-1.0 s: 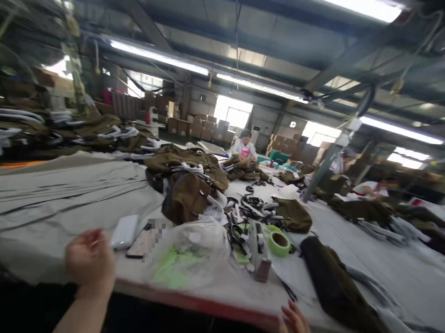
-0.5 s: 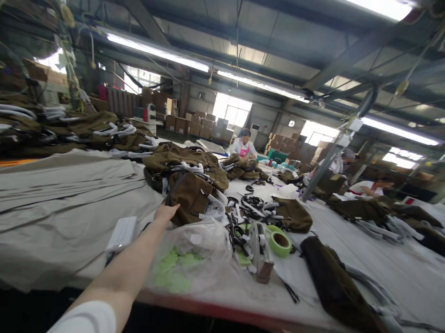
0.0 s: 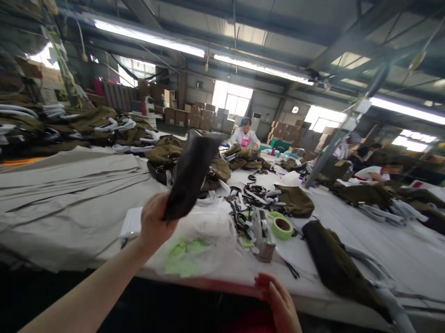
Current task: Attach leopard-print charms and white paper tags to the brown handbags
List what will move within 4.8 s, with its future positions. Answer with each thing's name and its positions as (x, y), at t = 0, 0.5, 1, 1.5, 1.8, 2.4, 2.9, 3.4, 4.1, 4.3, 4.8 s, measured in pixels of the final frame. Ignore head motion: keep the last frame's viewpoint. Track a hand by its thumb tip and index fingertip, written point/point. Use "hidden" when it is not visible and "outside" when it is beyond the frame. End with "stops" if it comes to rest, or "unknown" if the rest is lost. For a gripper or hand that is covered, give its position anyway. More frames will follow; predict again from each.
brown handbag with white-wrapped handles: (191, 174) (194, 295) (188, 325) (172, 327) outside outside outside outside outside outside (167, 328)
left hand: (178, 206)/(175, 194) outside (161, 291)/(166, 287) (156, 313)/(159, 317) (165, 302)/(166, 303) (171, 299)/(174, 298) (176, 306)/(181, 304) (172, 304)/(177, 299) (166, 301)/(171, 292) (164, 304)/(168, 297) (160, 291)/(164, 288)
right hand: (270, 284)/(260, 277) (232, 283)/(227, 267) (234, 305)/(231, 293) (252, 267)/(242, 267) outside/(184, 332) (163, 331)/outside outside unknown

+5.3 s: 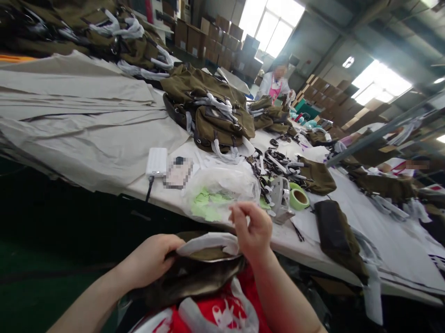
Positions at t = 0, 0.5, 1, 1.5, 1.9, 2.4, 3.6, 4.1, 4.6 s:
brown handbag with white-wrapped handles: (196, 273) (198, 266) (206, 275) (205, 274) (204, 274) (201, 275) (204, 263) (204, 257) (204, 251)
left hand: (174, 258)/(189, 259) (183, 258)/(195, 259) (188, 263)/(199, 262) (190, 264)/(200, 263) (187, 265)/(200, 264) (190, 260)/(198, 257) (205, 233)/(198, 236) unknown
right hand: (223, 213)/(216, 214) (205, 203)/(210, 205) (220, 201)/(221, 198) (209, 206)/(210, 203) (213, 204)/(211, 206) (221, 193)/(218, 194) (203, 255)/(200, 257) unknown

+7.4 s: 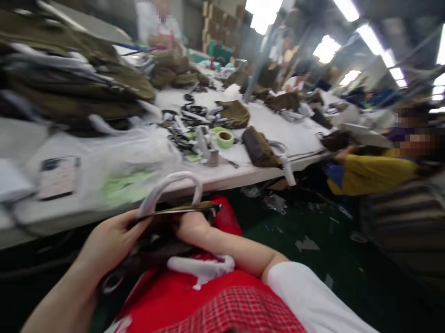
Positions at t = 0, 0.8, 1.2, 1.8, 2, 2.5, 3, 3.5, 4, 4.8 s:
brown handbag with white-wrapped handles: (160, 239) (171, 209) (185, 208) (178, 231) (182, 225) (187, 218) (187, 216) (193, 216) (189, 220) (172, 220)
right hand: (170, 225)/(170, 224) (181, 218)/(180, 228) (200, 205)/(204, 215) (184, 214)/(181, 219) (211, 186)/(206, 185) (223, 170)/(221, 171) (238, 161)/(238, 165) (231, 171)/(229, 173) (218, 176)/(213, 172) (180, 202)/(178, 208)

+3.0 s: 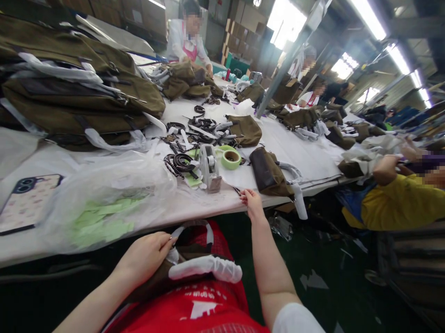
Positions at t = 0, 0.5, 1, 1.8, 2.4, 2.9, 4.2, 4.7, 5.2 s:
brown handbag with white-wrapped handles: (174, 265) (182, 268) (176, 272) (152, 277) (150, 277) (145, 283) (138, 278) (133, 282) (139, 287)
coiled black strap: (181, 165) (181, 165) (181, 165) (181, 165) (181, 165) (181, 165) (150, 178) (120, 202) (112, 210)
left hand: (174, 238)/(172, 250) (174, 241)/(175, 245) (174, 248)/(173, 253) (153, 244)/(158, 254) (153, 246)/(157, 255) (145, 256)/(145, 263) (138, 179)/(153, 173) (93, 209)/(114, 204) (160, 231)/(164, 228)
right hand: (246, 189)/(245, 192) (236, 213)/(233, 214) (218, 216)/(214, 210) (166, 252)/(163, 259) (164, 257)/(164, 263) (154, 259)/(152, 257) (160, 249)/(163, 254) (156, 253)/(158, 261) (160, 251)/(161, 257)

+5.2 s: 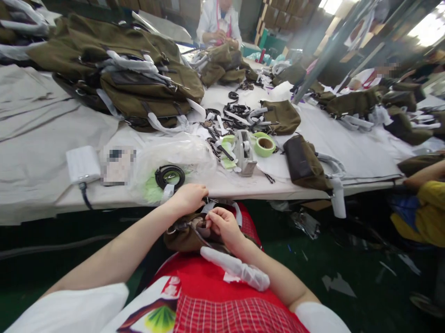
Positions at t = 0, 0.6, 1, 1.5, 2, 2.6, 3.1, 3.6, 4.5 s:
brown handbag with white-wrapped handles: (195, 236) (192, 233) (193, 236) (195, 235) (198, 236) (198, 236) (192, 238) (194, 231) (206, 238)
coiled black strap: (170, 178) (166, 181) (168, 185) (167, 185) (167, 185) (167, 185) (165, 186) (176, 189) (217, 210)
left hand: (204, 200)/(207, 199) (199, 201)/(205, 200) (205, 207)/(205, 211) (203, 204)/(200, 209) (204, 210)/(205, 216) (204, 211)/(204, 218) (202, 215)/(200, 222) (171, 187)/(166, 184) (208, 211)/(211, 204)
right hand: (209, 213)/(208, 219) (208, 210)/(207, 217) (203, 211)/(203, 218) (210, 213)/(214, 205) (209, 216)/(207, 215) (205, 218)/(202, 218) (201, 221)/(200, 223) (220, 251)/(212, 246) (234, 255)/(228, 243)

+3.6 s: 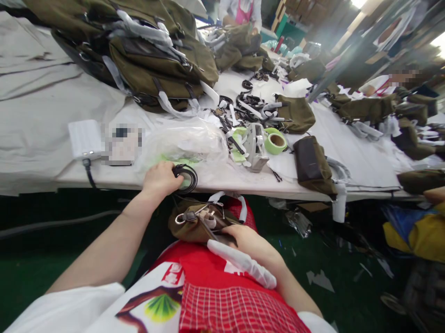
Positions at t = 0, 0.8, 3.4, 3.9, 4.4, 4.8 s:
brown handbag with white-wrapped handles: (202, 222) (211, 230) (197, 230) (213, 209) (200, 206) (189, 203)
coiled black strap: (184, 178) (227, 203) hidden hidden hidden hidden
left hand: (180, 175)/(175, 171) (218, 203)/(221, 197) unknown
right hand: (227, 243)/(218, 238) (238, 249)/(232, 236) (204, 186)/(204, 197) (235, 171)/(233, 177) (243, 150)/(239, 154) (290, 143)/(282, 146)

